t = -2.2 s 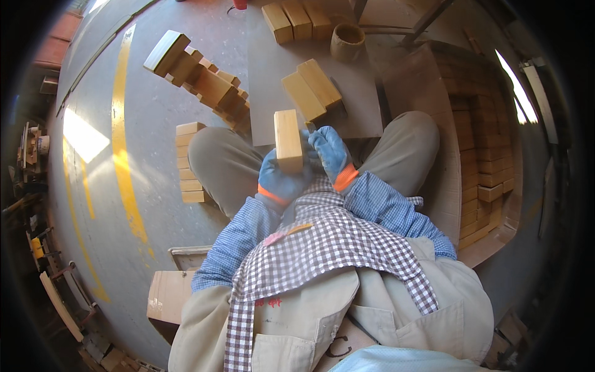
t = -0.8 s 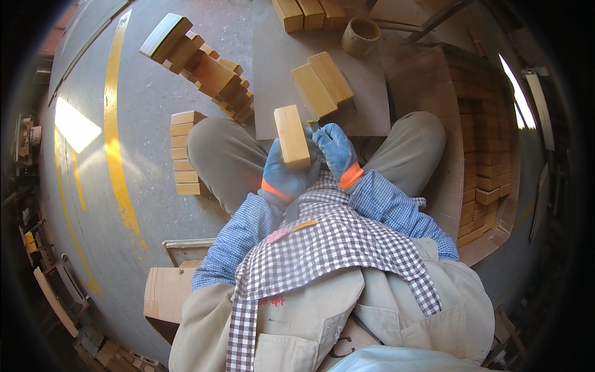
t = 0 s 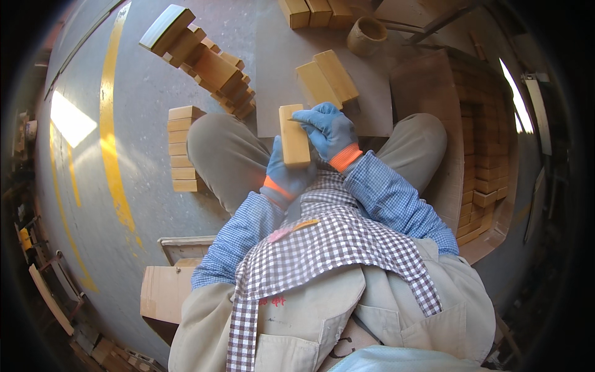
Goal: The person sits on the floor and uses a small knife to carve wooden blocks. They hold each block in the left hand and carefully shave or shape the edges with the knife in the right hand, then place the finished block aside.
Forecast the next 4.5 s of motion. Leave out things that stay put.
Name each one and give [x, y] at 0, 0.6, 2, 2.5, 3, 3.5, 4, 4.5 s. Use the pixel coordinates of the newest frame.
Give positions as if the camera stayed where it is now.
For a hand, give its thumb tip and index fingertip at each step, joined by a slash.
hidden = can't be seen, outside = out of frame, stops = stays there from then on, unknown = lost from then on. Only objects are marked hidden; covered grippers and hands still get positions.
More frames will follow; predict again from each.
rectangular wooden block: [294, 136] [295, 137] [307, 145] [302, 152] [296, 145] [296, 143] [299, 147] [302, 144]
small carving knife: [299, 120] [297, 128] [330, 123] [330, 124] [324, 123] [323, 123] [321, 127] [330, 130]
left hand: [278, 136]/[301, 135] [281, 138]/[304, 133] [285, 142]/[309, 129] [281, 137]/[306, 132] [276, 137]/[300, 129] [274, 135]/[305, 132] [301, 154]/[307, 131] [316, 169]/[293, 129]
right hand: [306, 126]/[299, 116] [307, 131]/[295, 125] [331, 126]/[324, 126] [330, 128]/[322, 129] [325, 128]/[317, 131] [324, 130]/[317, 133] [323, 131]/[316, 136] [332, 135]/[321, 137]

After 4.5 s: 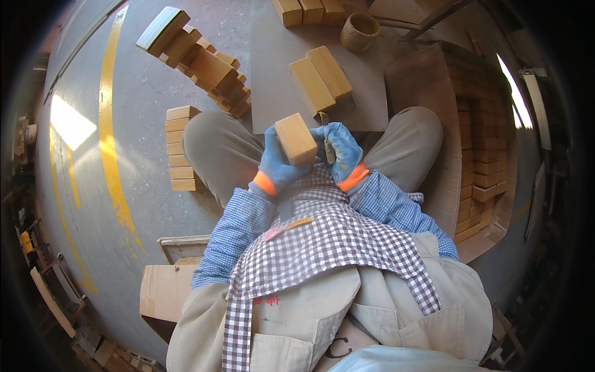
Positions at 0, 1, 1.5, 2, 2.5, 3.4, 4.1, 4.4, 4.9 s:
rectangular wooden block: [296, 139] [268, 7] [277, 10] stops
rectangular wooden block: [311, 86] [311, 86] [299, 81] [302, 123] [303, 126] [303, 133] [303, 130] [298, 131] [296, 132]
small carving knife: [324, 126] [355, 124] [354, 126] [326, 118] [330, 120] [311, 108] [306, 104] stops
left hand: [311, 164]/[288, 125] [265, 10]/[255, 21] [307, 93]/[272, 86] [290, 129]/[309, 120] [294, 130]/[314, 124] [307, 152]/[306, 140] [309, 148]/[310, 140] [306, 146]/[307, 137] [287, 139]/[303, 139]
right hand: [327, 131]/[316, 133] [361, 120]/[350, 123] [359, 124]/[349, 124] [327, 122]/[321, 126] [328, 124]/[325, 127] [318, 115]/[314, 104] [316, 109]/[313, 101] [315, 110]/[314, 108] [312, 111]/[311, 108]

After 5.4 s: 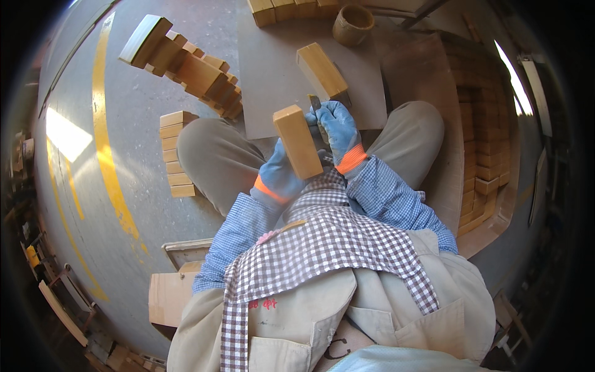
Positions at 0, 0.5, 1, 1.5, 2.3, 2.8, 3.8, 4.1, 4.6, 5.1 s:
small carving knife: [317, 109] [321, 122] [325, 122] [325, 121] [306, 110] [288, 117] [290, 115] [286, 117] [289, 142] [324, 112]
left hand: [277, 140]/[304, 130] [279, 136]/[303, 130] [282, 136]/[309, 131] [278, 134]/[308, 129] [273, 135]/[293, 122] [268, 128]/[301, 118] [271, 126]/[298, 120] [272, 126]/[298, 120] [267, 129]/[300, 122] [292, 138]/[306, 135]
right hand: [318, 111]/[313, 113] [322, 119]/[315, 122] [327, 119]/[322, 122] [326, 120]/[322, 120] [317, 117]/[312, 110] [303, 125]/[293, 112] [306, 126]/[293, 115] [303, 124]/[290, 113] [299, 145]/[291, 139] [328, 118]/[322, 120]

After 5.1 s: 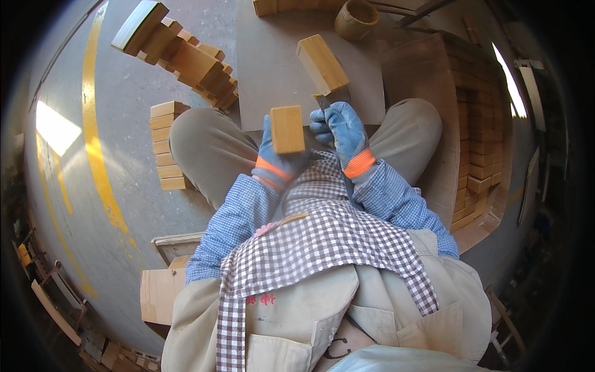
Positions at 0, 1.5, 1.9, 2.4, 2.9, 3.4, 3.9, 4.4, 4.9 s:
small carving knife: [323, 105] [289, 111] [283, 112] [285, 131] [291, 117] [288, 107] [286, 124] [315, 111] [324, 121]
left hand: [289, 131]/[303, 128] [258, 120]/[294, 119] [258, 120]/[294, 117] [260, 118]/[297, 118] [257, 119]/[296, 118] [259, 120]/[294, 119] [260, 118]/[298, 117] [257, 117]/[295, 119] [264, 118]/[287, 109]
right hand: [328, 111]/[320, 114] [301, 115]/[292, 108] [295, 117]/[285, 111] [295, 135]/[287, 129] [300, 118]/[295, 115] [295, 109]/[289, 104] [297, 125]/[288, 123] [318, 118]/[312, 121] [327, 125]/[317, 126]

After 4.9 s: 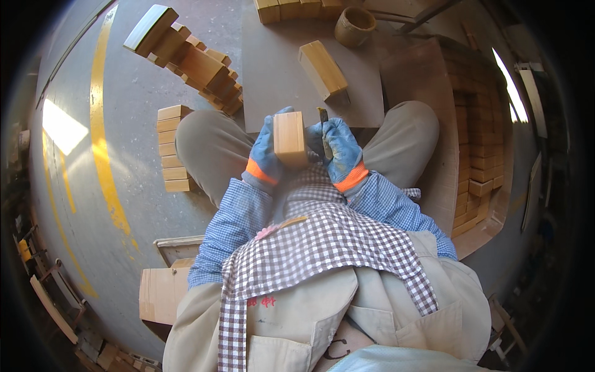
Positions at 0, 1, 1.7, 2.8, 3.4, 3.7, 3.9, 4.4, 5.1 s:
rectangular wooden block: [290, 139] [297, 133] [200, 60] [195, 62] stops
rectangular wooden block: [323, 71] [323, 71] [323, 71] [296, 119] [293, 124] [292, 125] [292, 129] [298, 132] [303, 131]
small carving knife: [324, 124] [329, 117] [322, 115] [320, 109] [317, 112] [316, 113] [317, 115] [321, 114] [327, 118]
left hand: [267, 121]/[289, 112] [297, 149]/[297, 113] [204, 73]/[179, 52] [280, 118]/[299, 111] [286, 125]/[302, 120] [295, 131]/[302, 120] [286, 129]/[304, 123] [279, 127]/[306, 123] [282, 126]/[300, 116]
right hand: [327, 127]/[318, 128] [333, 118]/[321, 120] [326, 112]/[317, 118] [323, 112]/[319, 116] [321, 119]/[317, 124] [320, 120]/[316, 125] [320, 121]/[316, 125] [324, 121]/[319, 125] [328, 119]/[322, 122]

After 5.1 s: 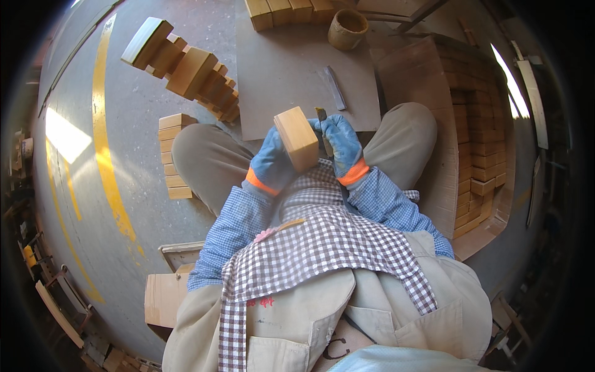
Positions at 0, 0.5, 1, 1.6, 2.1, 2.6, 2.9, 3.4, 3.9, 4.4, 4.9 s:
rectangular wooden block: [297, 139] [293, 131] [293, 130] [296, 131] [298, 138] [299, 138] [289, 120] outside outside outside outside
small carving knife: [323, 124] [323, 119] [323, 125] [323, 126] [330, 127] [330, 128] [328, 121] [366, 90] [347, 83] [360, 77] [363, 93]
left hand: [278, 134]/[297, 123] [273, 129]/[301, 124] [276, 136]/[300, 124] [289, 138]/[304, 128] [312, 165]/[292, 123] [312, 164]/[293, 123] [291, 132]/[287, 106] outside outside [278, 3]/[267, 7] [252, 90]/[220, 84]
right hand: [324, 124]/[318, 128] [323, 121]/[317, 124] [323, 124]/[317, 129] [326, 123]/[317, 127] [334, 127]/[320, 129] [334, 129]/[320, 130] [333, 121]/[324, 124] [367, 87]/[364, 90] [348, 84]/[345, 90] [356, 83]/[354, 89] [360, 98]/[360, 105]

